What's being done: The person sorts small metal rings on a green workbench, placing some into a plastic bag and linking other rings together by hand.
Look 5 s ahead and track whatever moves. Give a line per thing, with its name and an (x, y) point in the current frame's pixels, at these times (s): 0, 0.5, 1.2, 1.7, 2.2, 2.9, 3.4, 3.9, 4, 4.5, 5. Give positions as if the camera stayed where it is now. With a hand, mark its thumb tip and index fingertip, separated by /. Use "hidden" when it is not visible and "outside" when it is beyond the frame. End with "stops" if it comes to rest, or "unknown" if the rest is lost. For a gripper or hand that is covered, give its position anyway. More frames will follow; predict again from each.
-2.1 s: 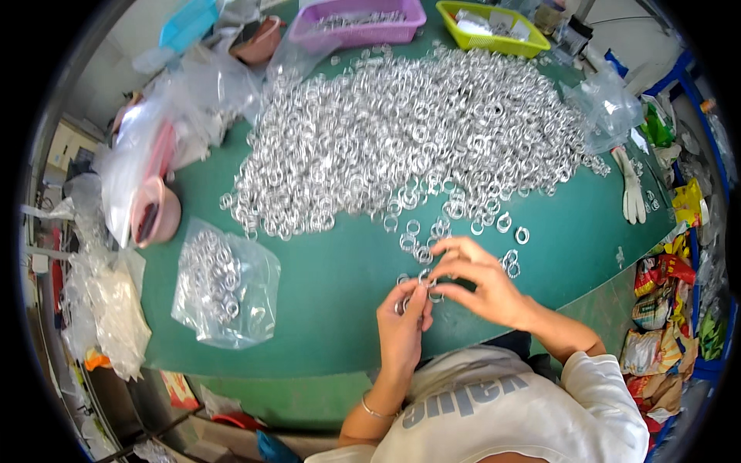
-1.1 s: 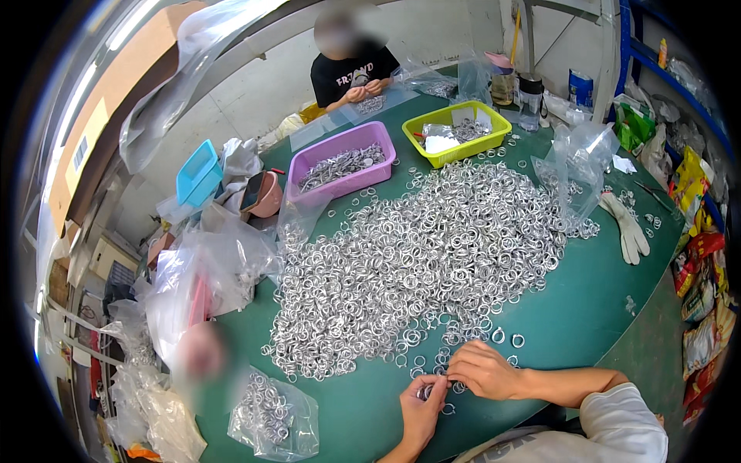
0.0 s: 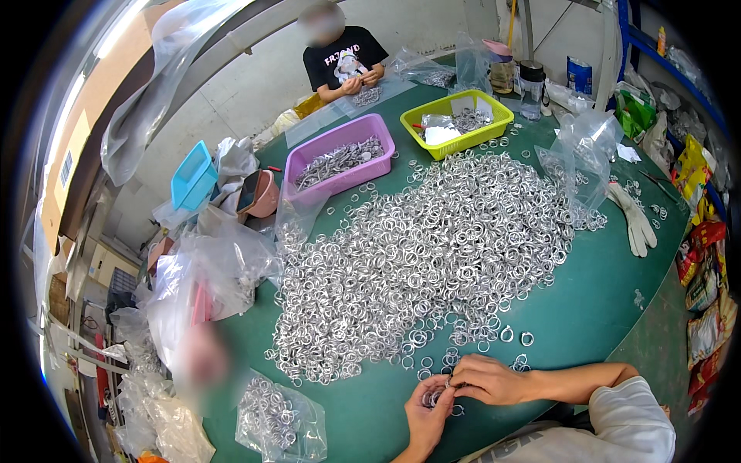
silver metal ring: (450, 383) (452, 387) (469, 402) (500, 409) (500, 403) (492, 407) (502, 413) (508, 418) (504, 414) (497, 408) (491, 408)
bunch of silver metal rings: (432, 397) (434, 401) (449, 423) (476, 432) (469, 427) (463, 433) (473, 440) (482, 447) (477, 443) (472, 436) (476, 429)
left hand: (448, 386)/(444, 377) (449, 390)/(447, 379) (469, 405)/(468, 385) (496, 416)/(492, 393) (485, 412)/(490, 401) (488, 412)/(484, 413) (499, 421)/(495, 422) (505, 426)/(501, 426) (502, 423)/(497, 423) (493, 417)/(487, 414) (495, 411)/(490, 395)
right hand: (456, 394)/(455, 384) (458, 394)/(457, 390) (479, 409)/(482, 410) (514, 411)/(506, 411) (512, 399)/(502, 400) (499, 413)/(493, 398) (503, 419)/(491, 410) (513, 415)/(498, 408) (510, 412)/(497, 406) (509, 405)/(501, 407) (503, 406)/(498, 407)

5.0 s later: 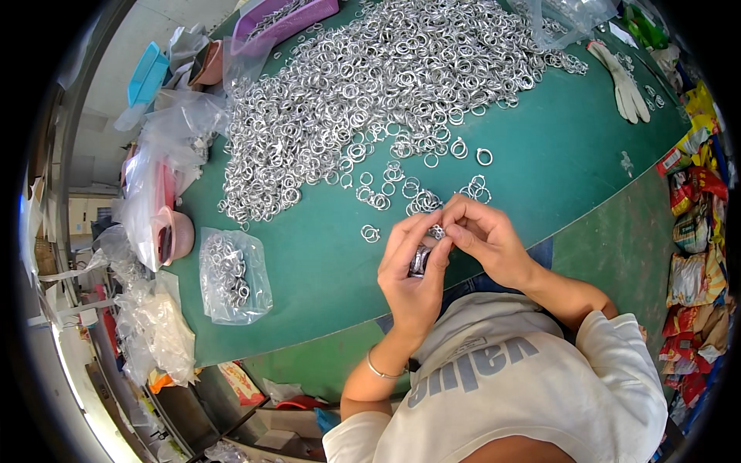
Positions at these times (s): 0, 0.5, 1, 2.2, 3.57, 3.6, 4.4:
silver metal ring: (437, 231) (439, 226) (433, 227) (428, 202) (523, 159) (528, 155) (526, 149)
bunch of silver metal rings: (419, 260) (413, 254) (412, 256) (401, 232) (374, 273) (374, 272) hidden
left hand: (444, 238)/(435, 215) (438, 236)/(427, 213) (432, 234)/(425, 216) (425, 213)/(422, 200) (359, 238)/(378, 241) (357, 236)/(374, 242) (333, 150)/(319, 136)
right hand: (450, 228)/(444, 231) (449, 223)/(444, 226) (447, 233)/(443, 233) (439, 202)/(431, 206) (527, 160)/(519, 144) (532, 158)/(524, 141) (340, 142)/(327, 112)

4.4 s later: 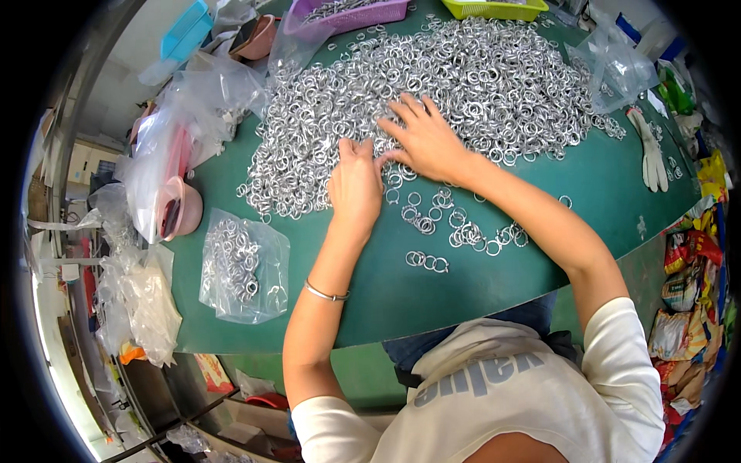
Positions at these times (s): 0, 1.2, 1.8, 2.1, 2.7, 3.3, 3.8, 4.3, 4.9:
bunch of silver metal rings: hidden hidden hidden hidden (359, 215) (353, 226) (380, 237) (364, 231) (343, 224)
small bunch of silver metal rings: hidden hidden hidden hidden hidden (462, 193) (462, 199) (440, 210) (416, 222)
left hand: (382, 160)/(370, 142) (408, 243)/(418, 220) (397, 215)/(398, 198) (407, 190)/(406, 185) (383, 194)/(388, 194) (344, 193)/(360, 205) (381, 198)/(393, 200) (414, 234)/(409, 222) (332, 186)/(344, 198)
right hand: (388, 152)/(382, 119) (440, 211)/(434, 184) (496, 230)/(497, 215) (443, 197)/(432, 171) (481, 200)/(480, 190) (467, 206)/(464, 192) (460, 201)/(450, 191) (436, 217)/(428, 209) (426, 227)/(420, 216)

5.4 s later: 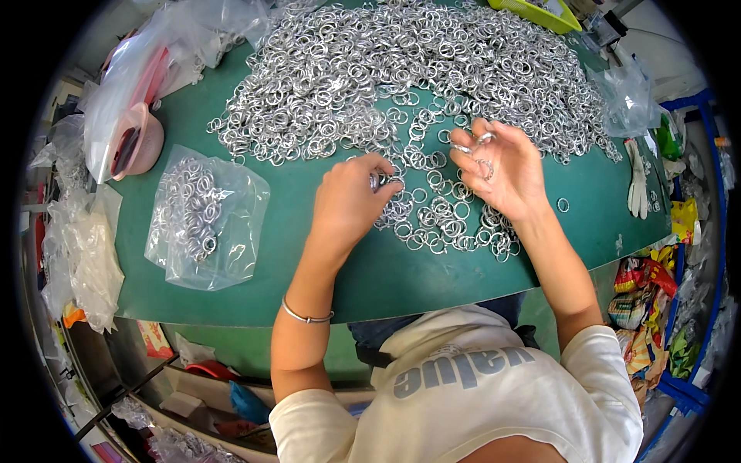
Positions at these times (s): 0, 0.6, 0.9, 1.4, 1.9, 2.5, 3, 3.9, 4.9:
bunch of silver metal rings: (377, 182) (351, 170) (401, 208) (356, 182) (345, 171) (335, 160) (386, 167) (511, 154) (558, 162)
small bunch of silver metal rings: (480, 153) (426, 156) (425, 195) hidden hidden hidden hidden hidden hidden
small bunch of silver metal rings: hidden hidden hidden hidden (450, 142) (481, 131) (462, 153) hidden hidden
left hand: (389, 184)/(386, 177) (374, 166)/(370, 160) (389, 149)/(428, 167) (362, 142)/(370, 151) (351, 163)/(345, 152) (347, 154)/(344, 154) (387, 142)/(388, 138) unknown
right hand: (487, 128)/(484, 139) (425, 157)/(428, 149) (419, 207)/(408, 189) (423, 153)/(416, 141) (455, 138)/(441, 130) (485, 127)/(477, 121) (470, 143)/(457, 132) (520, 126)/(508, 130) (566, 139)/(559, 143)

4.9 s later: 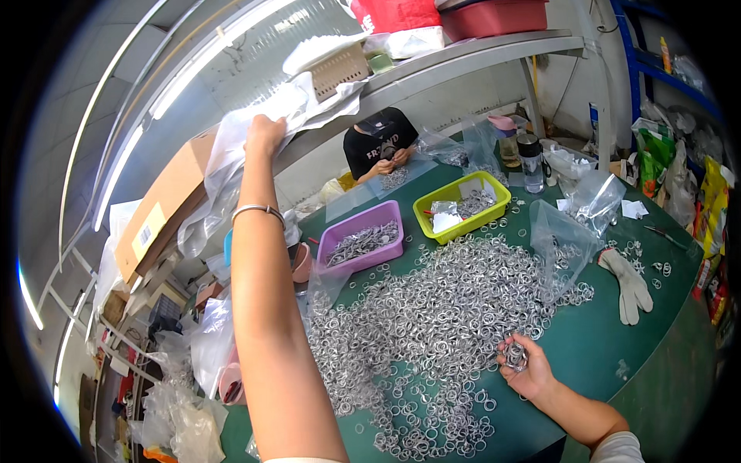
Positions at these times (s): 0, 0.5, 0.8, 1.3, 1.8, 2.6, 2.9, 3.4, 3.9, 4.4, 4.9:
bunch of silver metal rings: (515, 357) (516, 359) (516, 350) (489, 389) (477, 416) (490, 426) outside (470, 454) (459, 441) (451, 445) (440, 426)
clear plastic bag: (272, 122) (282, 117) (258, 126) (375, 298) (423, 423) (371, 419) (353, 408) (412, 413) (402, 430) (395, 433) (413, 418)
left hand: (275, 125)/(270, 128) (275, 92)/(267, 113) (192, 133)/(203, 126) (290, 366)/(296, 355) (414, 452)/(422, 421) (350, 433)/(346, 442) (397, 448)/(390, 452) (433, 453)/(431, 449) (443, 461)/(452, 453) outside/(457, 453) outside
right hand: (516, 335)/(512, 341) (516, 336)/(512, 344) (516, 326)/(514, 338) (477, 367)/(471, 379) (462, 401)/(443, 400) (481, 409)/(466, 412) outside/(421, 453) (454, 438)/(434, 435) (459, 420)/(432, 420) (450, 433)/(429, 431) (445, 408)/(429, 409)

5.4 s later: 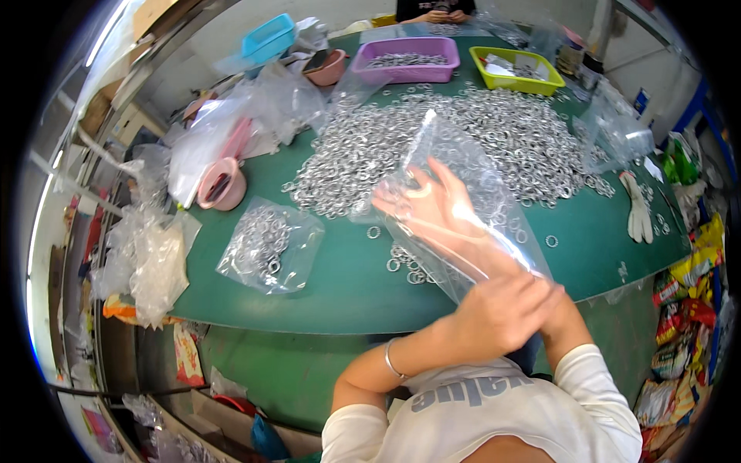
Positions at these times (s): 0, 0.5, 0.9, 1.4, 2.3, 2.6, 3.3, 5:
bunch of silver metal rings: (397, 191) hidden hidden hidden hidden hidden hidden (327, 171)
clear plastic bag: (446, 203) (284, 172) (262, 151) (296, 168) (297, 178) (294, 182) (299, 170) (324, 146)
left hand: (523, 309)/(549, 284) (245, 156)/(247, 139) (256, 132)/(261, 121) (290, 197)/(270, 194) (263, 216)/(262, 200) (249, 217)/(249, 214) (263, 160)/(264, 176) unknown
right hand: (421, 157)/(395, 167) (258, 163)/(273, 154) (267, 172)/(258, 142) (321, 174)/(349, 149) (319, 138)/(324, 150) (323, 151)/(333, 155) (305, 214)/(294, 186) unknown

